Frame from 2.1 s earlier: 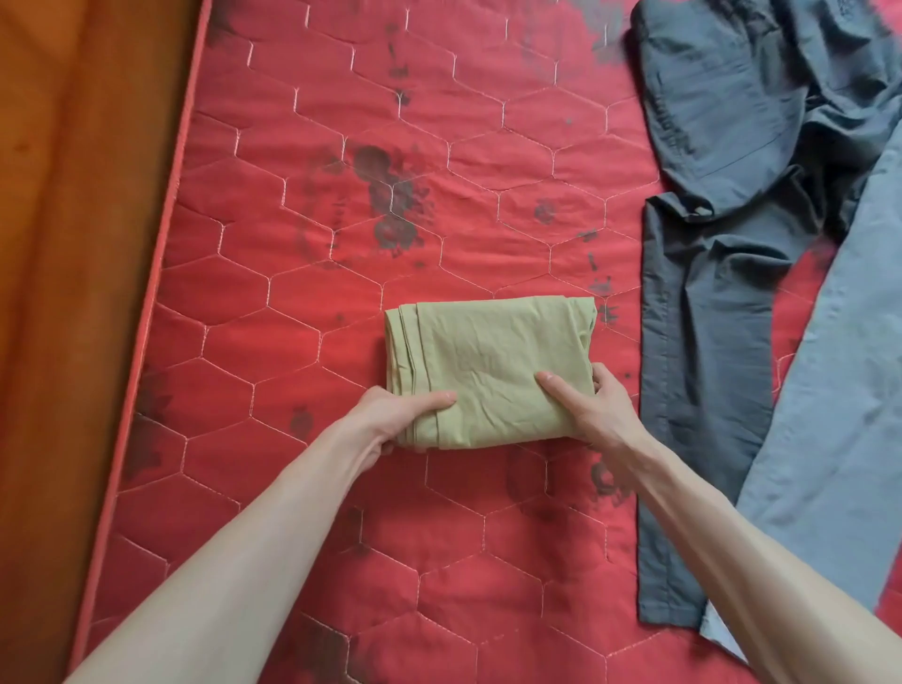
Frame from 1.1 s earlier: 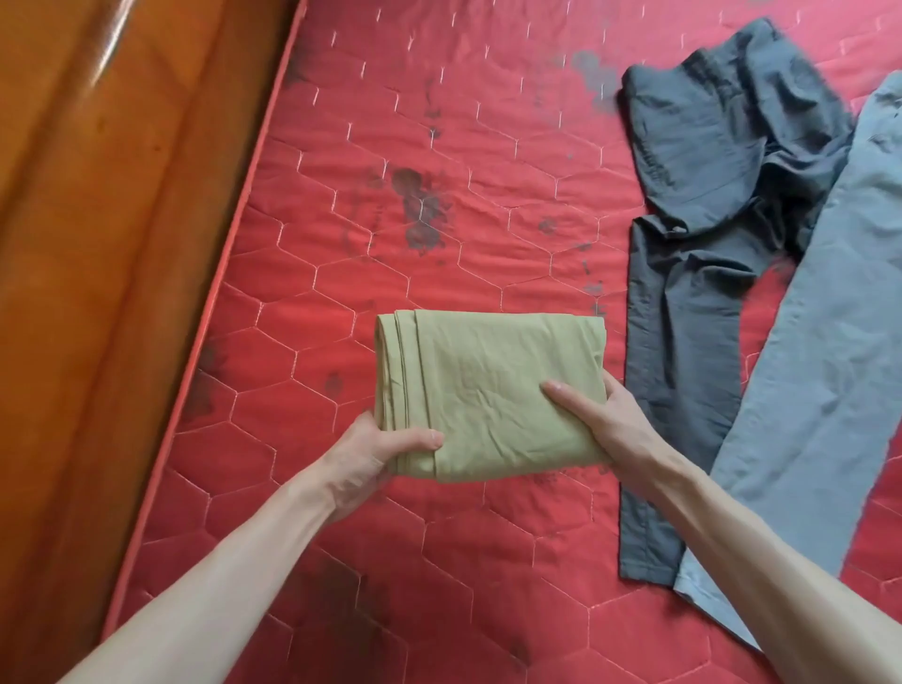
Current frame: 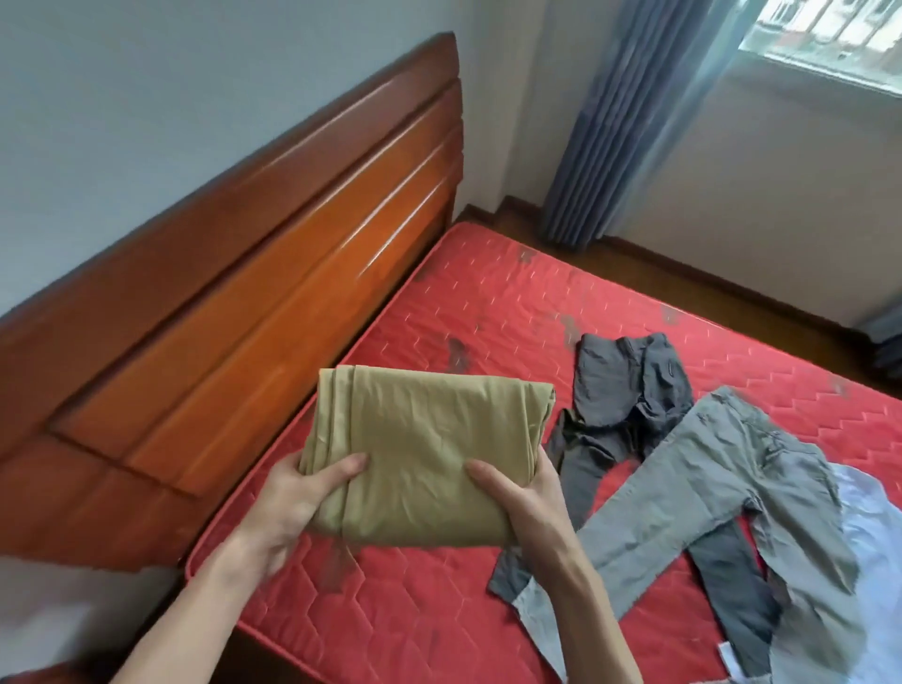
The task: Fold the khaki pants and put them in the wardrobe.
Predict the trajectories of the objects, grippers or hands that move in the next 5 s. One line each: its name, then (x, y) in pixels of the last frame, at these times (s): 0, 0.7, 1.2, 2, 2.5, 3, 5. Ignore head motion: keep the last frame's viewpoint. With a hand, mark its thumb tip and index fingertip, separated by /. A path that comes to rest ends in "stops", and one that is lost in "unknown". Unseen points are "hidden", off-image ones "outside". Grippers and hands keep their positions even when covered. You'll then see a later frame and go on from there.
khaki pants: (427, 456) outside hidden hidden hidden hidden hidden
left hand: (368, 461)/(360, 450) outside unknown
right hand: (469, 468)/(488, 436) outside/(43, 599) unknown

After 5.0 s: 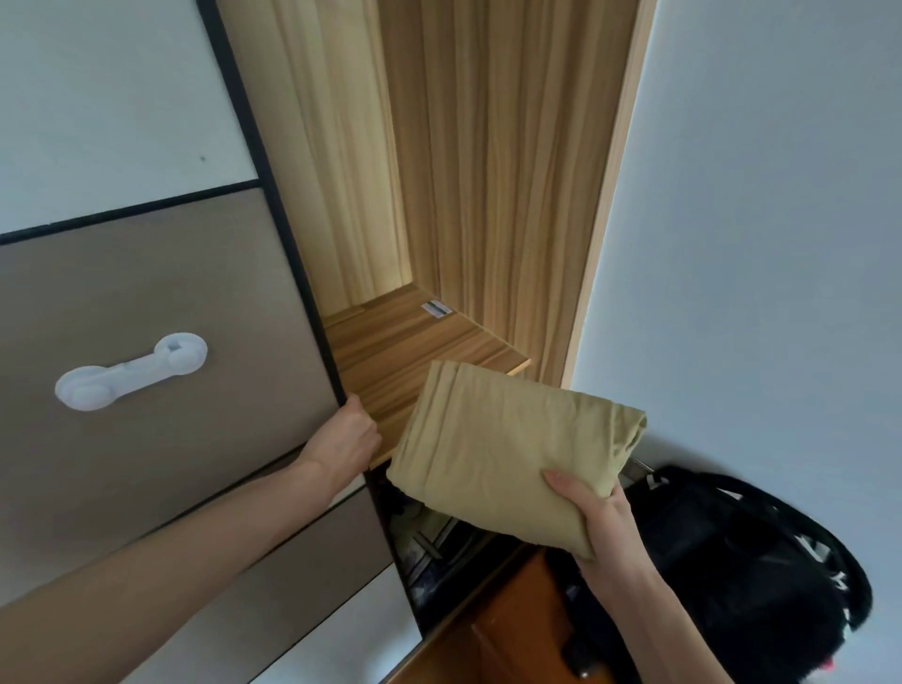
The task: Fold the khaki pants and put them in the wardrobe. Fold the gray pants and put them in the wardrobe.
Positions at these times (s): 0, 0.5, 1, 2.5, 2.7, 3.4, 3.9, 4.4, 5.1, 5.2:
khaki pants: (513, 454) (469, 486) (392, 522) (364, 457) (350, 426) (340, 430) stops
sliding wardrobe door: hidden hidden outside (24, 651) (24, 651) (24, 651) (24, 651) (24, 651) hidden hidden
right hand: (546, 476)/(562, 446) (488, 525)/(512, 483) (385, 577)/(430, 521) (378, 456)/(389, 434) (368, 404)/(387, 393) (367, 395)/(384, 379) (367, 408)/(365, 388) (370, 395)/(379, 372) (496, 473)/(549, 428) (544, 509)/(604, 465)

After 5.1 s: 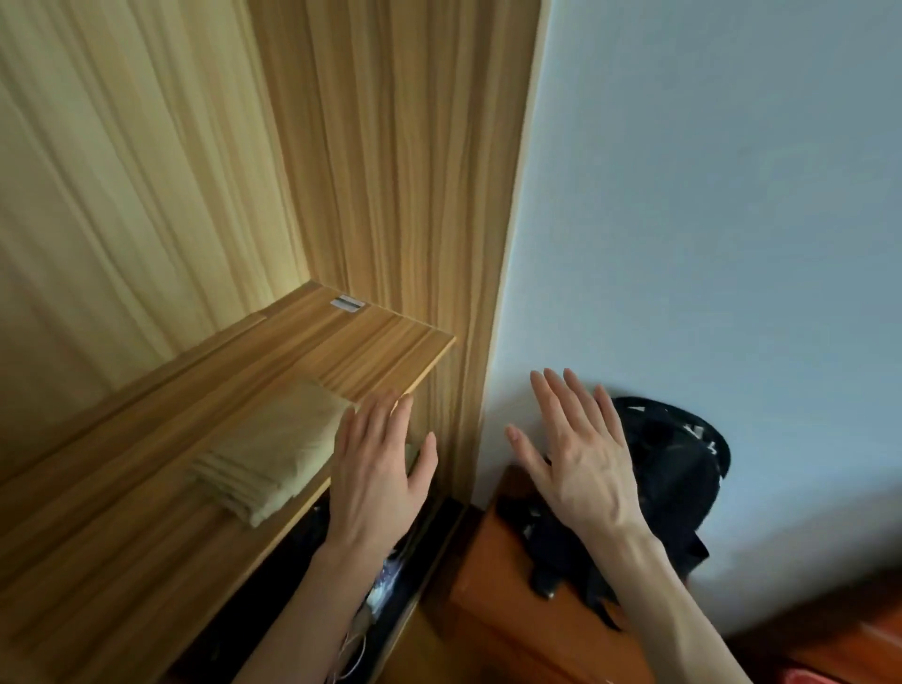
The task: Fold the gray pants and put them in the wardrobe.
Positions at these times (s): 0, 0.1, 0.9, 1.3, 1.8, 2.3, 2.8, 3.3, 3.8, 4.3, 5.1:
left hand: (428, 435)/(407, 403) (473, 439)/(451, 404) outside unknown
right hand: (514, 424)/(543, 376) (566, 439)/(596, 393) unknown

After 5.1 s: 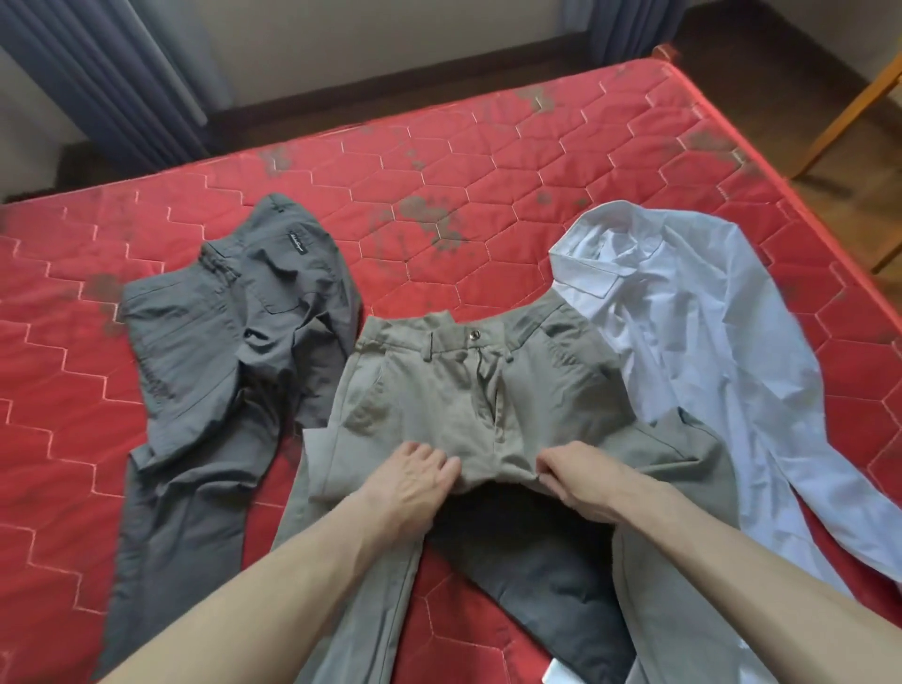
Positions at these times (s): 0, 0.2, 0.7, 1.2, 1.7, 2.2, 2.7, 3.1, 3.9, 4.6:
light gray pants: (496, 465) (496, 478) (500, 478) (499, 464) (510, 534) hidden hidden hidden hidden hidden
left hand: (437, 487)/(448, 467) (452, 498)/(451, 488) (381, 386)/(334, 373) (377, 367)/(379, 379) (107, 390)/(189, 339) unknown
right hand: (540, 471)/(545, 473) (529, 489)/(541, 481) (538, 343)/(577, 305) (558, 303)/(573, 319) (752, 108)/(874, 137) unknown

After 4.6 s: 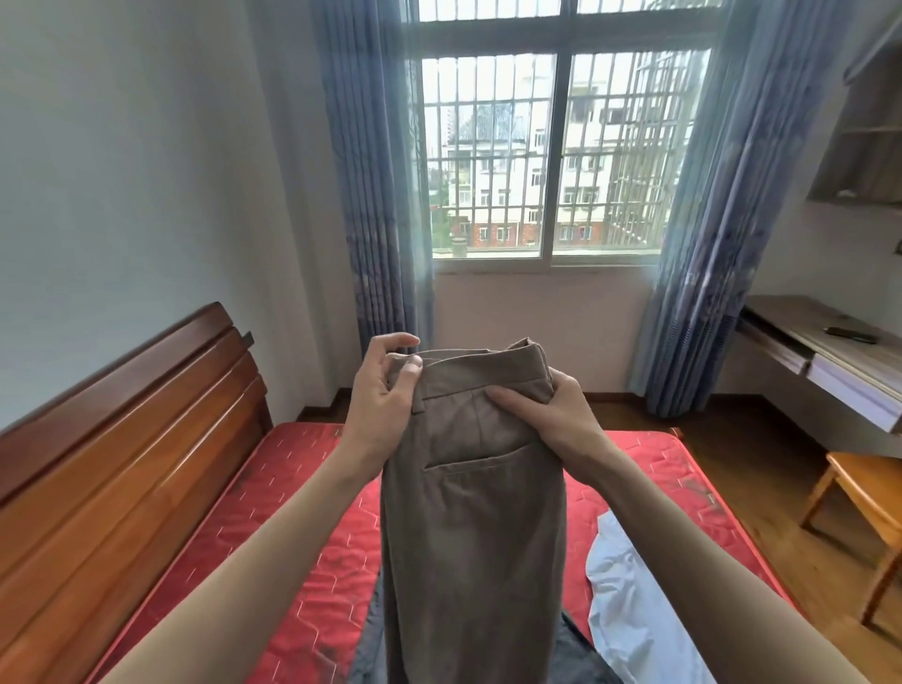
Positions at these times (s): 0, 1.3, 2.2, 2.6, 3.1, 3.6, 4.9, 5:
light gray pants: (474, 529) (354, 508) (210, 524) (239, 387) (219, 335) (249, 519) outside outside
left hand: (419, 357)/(417, 341) (286, 373)/(288, 350) (192, 440)/(198, 439) (202, 280)/(200, 282) (195, 280)/(192, 279) (172, 617)/(191, 593) outside outside
right hand: (489, 390)/(496, 382) (365, 368)/(367, 365) (258, 434)/(271, 437) (253, 273)/(248, 275) (259, 278)/(251, 273) (264, 570)/(269, 568) outside outside

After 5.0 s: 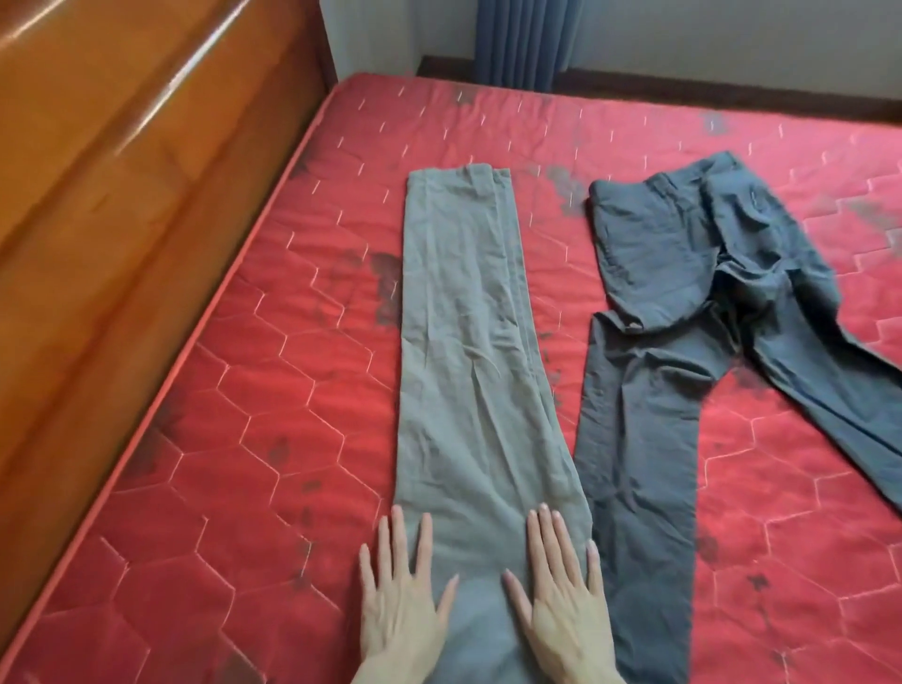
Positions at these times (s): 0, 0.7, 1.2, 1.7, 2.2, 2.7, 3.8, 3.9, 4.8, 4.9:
light gray pants: (479, 444) (479, 444) (471, 348) (480, 345) (487, 353) (486, 447) stops
left hand: (455, 585)/(422, 540) (462, 369)/(449, 326) (459, 297)/(452, 261) (461, 275)/(448, 242) (468, 271)/(461, 237) (469, 305)/(465, 275) (489, 428)/(484, 386) (497, 432)/(490, 390) (499, 613)/(482, 555) (495, 639)/(477, 574)
right hand: (509, 560)/(532, 530) (487, 364)/(502, 330) (488, 244)/(506, 239) (516, 240)/(518, 247) (533, 229)/(537, 232) (515, 329)/(526, 297) (574, 425)/(576, 428) (579, 428)/(577, 438) (532, 587)/(553, 537) (531, 592)/(567, 547)

